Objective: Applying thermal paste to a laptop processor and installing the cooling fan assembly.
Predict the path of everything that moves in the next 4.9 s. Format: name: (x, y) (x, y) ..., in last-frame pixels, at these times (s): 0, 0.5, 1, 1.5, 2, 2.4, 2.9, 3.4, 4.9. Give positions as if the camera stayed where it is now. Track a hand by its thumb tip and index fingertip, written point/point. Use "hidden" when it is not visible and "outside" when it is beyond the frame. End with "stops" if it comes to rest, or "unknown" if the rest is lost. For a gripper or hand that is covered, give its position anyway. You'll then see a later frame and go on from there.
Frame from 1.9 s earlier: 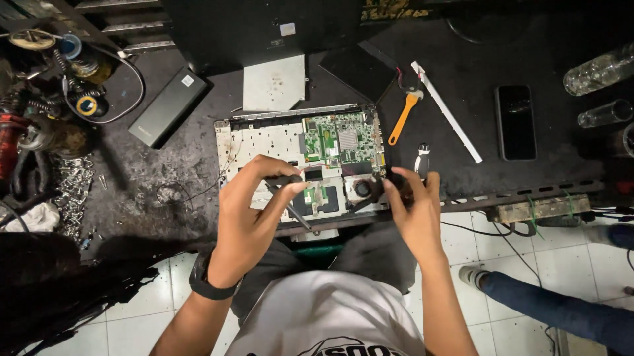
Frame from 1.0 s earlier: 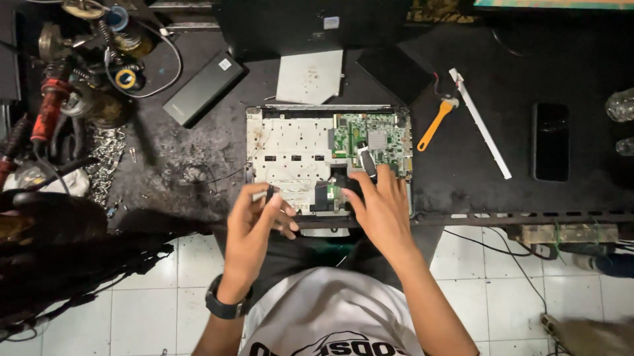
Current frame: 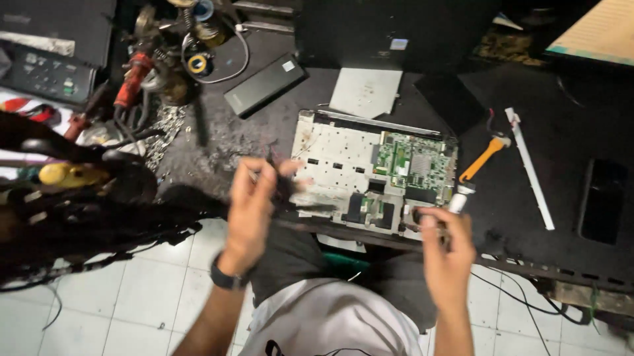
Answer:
black and white screwdriver: (457, 204) (485, 222) (484, 214) (496, 226) (502, 221) (501, 223) stops
silver laptop cooling fan: (420, 217) (420, 217) (420, 217) (420, 217) (421, 216) (379, 204) (254, 168) (250, 156) (263, 160)
gray plastic laptop speaker parts with wires: (283, 193) (259, 130) stops
left hand: (269, 168)/(268, 175) (253, 109)/(243, 101) (306, 166)/(309, 153) (422, 223)/(426, 198) (423, 223)/(426, 201) (383, 208)/(382, 197) (245, 160)/(248, 151) (280, 167)/(242, 136) (340, 183)/(346, 177)
right hand: (428, 219)/(422, 212) (461, 228)/(452, 222) (454, 220)/(454, 211) (474, 228)/(544, 217) (490, 217)/(545, 214) (490, 216)/(545, 222) (485, 222)/(538, 227) (493, 222)/(546, 230) (494, 226)/(548, 246)

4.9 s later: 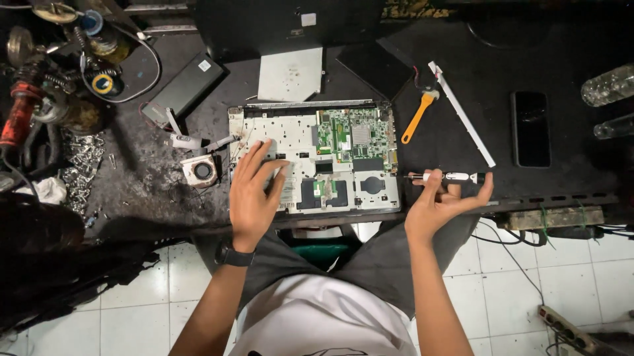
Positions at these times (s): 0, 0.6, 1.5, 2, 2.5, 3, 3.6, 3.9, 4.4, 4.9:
black and white screwdriver: (450, 176) (439, 90) (420, 87) (416, 89) (412, 90) (414, 92) (418, 89) stops
left hand: (284, 173)/(288, 164) (284, 168)/(289, 160) (284, 165)/(288, 157) (281, 166)/(285, 155) stops
right hand: (442, 176)/(491, 182) (428, 90)/(478, 73) (408, 88)/(445, 67) (404, 92)/(434, 71) (395, 92)/(431, 71) (396, 96)/(435, 75) (406, 92)/(444, 72) stops

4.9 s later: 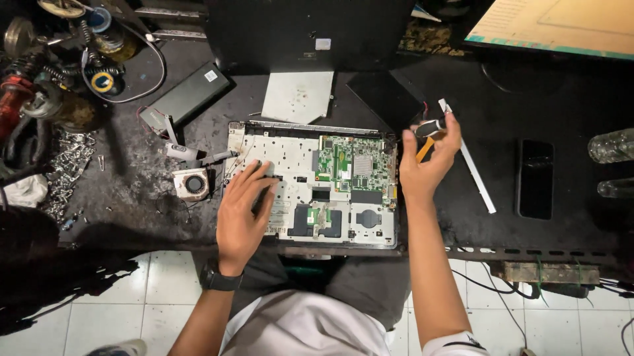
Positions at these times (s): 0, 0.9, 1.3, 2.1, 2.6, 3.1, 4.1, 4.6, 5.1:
black and white screwdriver: (426, 129) (435, 125) (440, 125) (440, 124) (431, 127) (350, 112) (330, 122) (326, 128) (333, 126)
left hand: (272, 191)/(278, 180) (339, 174)/(341, 160) (406, 145)/(404, 138) (300, 98)/(302, 89) (305, 204)/(308, 178) (305, 199)/(305, 176) stops
right hand: (409, 132)/(451, 117) (441, 124)/(473, 110) (446, 123)/(472, 108) (445, 121)/(475, 109) (421, 124)/(471, 114) (340, 113)/(375, 92) (318, 131)/(336, 106) (325, 135)/(328, 114) (325, 132)/(340, 111)

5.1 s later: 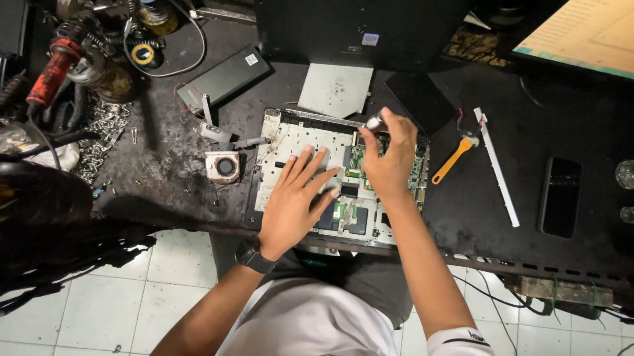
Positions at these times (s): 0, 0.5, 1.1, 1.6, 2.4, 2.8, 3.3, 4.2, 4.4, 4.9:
black and white screwdriver: (374, 123) (380, 119) (380, 119) (386, 116) (387, 116) (399, 116) (419, 119) (481, 192) (473, 188) (462, 180)
left hand: (338, 190)/(340, 169) (339, 191)/(340, 169) (338, 191)/(340, 169) (339, 190)/(342, 170) (337, 190)/(341, 170) (339, 190)/(341, 170) (330, 187)/(337, 171) (316, 101)/(319, 96) (316, 89)/(315, 87) (331, 152)/(338, 133)
right hand: (364, 128)/(386, 109) (365, 130)/(395, 107) (364, 128)/(402, 105) (372, 126)/(405, 102) (369, 125)/(413, 97) (382, 123)/(427, 101) (401, 124)/(459, 101) (471, 188)/(522, 191) (464, 186)/(516, 187) (447, 181)/(504, 176)

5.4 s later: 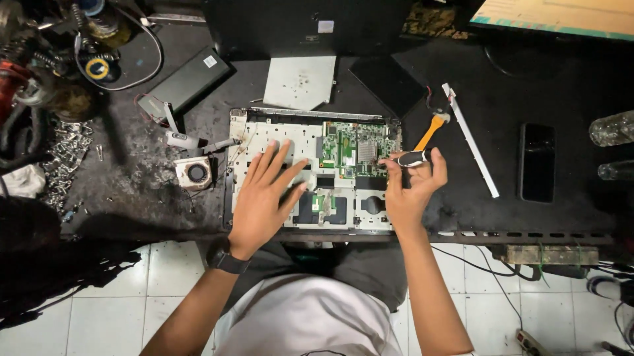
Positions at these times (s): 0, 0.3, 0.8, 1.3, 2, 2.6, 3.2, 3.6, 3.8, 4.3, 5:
black and white screwdriver: (407, 159) (405, 158) (395, 159) (396, 160) (401, 159) (407, 160) (403, 162) (400, 164) (404, 160) (418, 164) (411, 183)
left hand: (306, 185)/(308, 162) (306, 184)/(307, 162) (305, 183)/(306, 163) (305, 184)/(306, 164) (305, 184)/(306, 164) (305, 185)/(306, 165) (305, 185)/(306, 164) (305, 185)/(306, 165) (305, 185)/(306, 164) (305, 187)/(306, 164) (340, 185)/(343, 179)
right hand: (393, 162)/(436, 149) (389, 162)/(429, 148) (386, 164)/(411, 147) (383, 164)/(415, 149) (382, 161)/(425, 147) (392, 163)/(429, 150) (390, 167)/(427, 153) (385, 163)/(421, 150) (392, 164)/(432, 150) (402, 166)/(457, 160) (396, 184)/(465, 171)

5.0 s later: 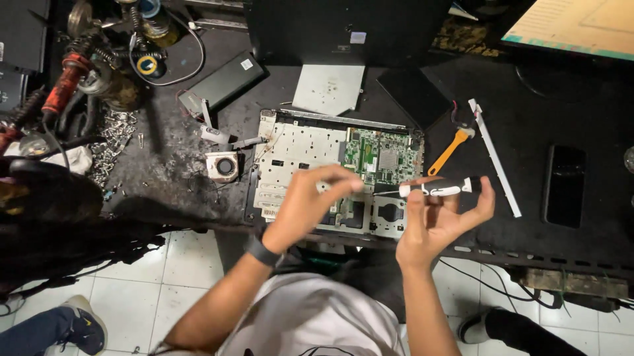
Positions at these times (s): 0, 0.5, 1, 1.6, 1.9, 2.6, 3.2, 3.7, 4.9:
black and white screwdriver: (432, 189) (415, 184) (444, 174) (410, 124) stops
left hand: (362, 186)/(365, 180) (325, 84)/(328, 81) (322, 161)/(333, 143) (341, 184)/(345, 157) stops
right hand: (417, 189)/(488, 181) (403, 187)/(448, 173) (431, 170)/(491, 170) (392, 127)/(433, 108) (388, 125)/(429, 107) (389, 127)/(425, 106) (395, 131)/(424, 109) (390, 131)/(419, 109) (397, 129)/(429, 107)

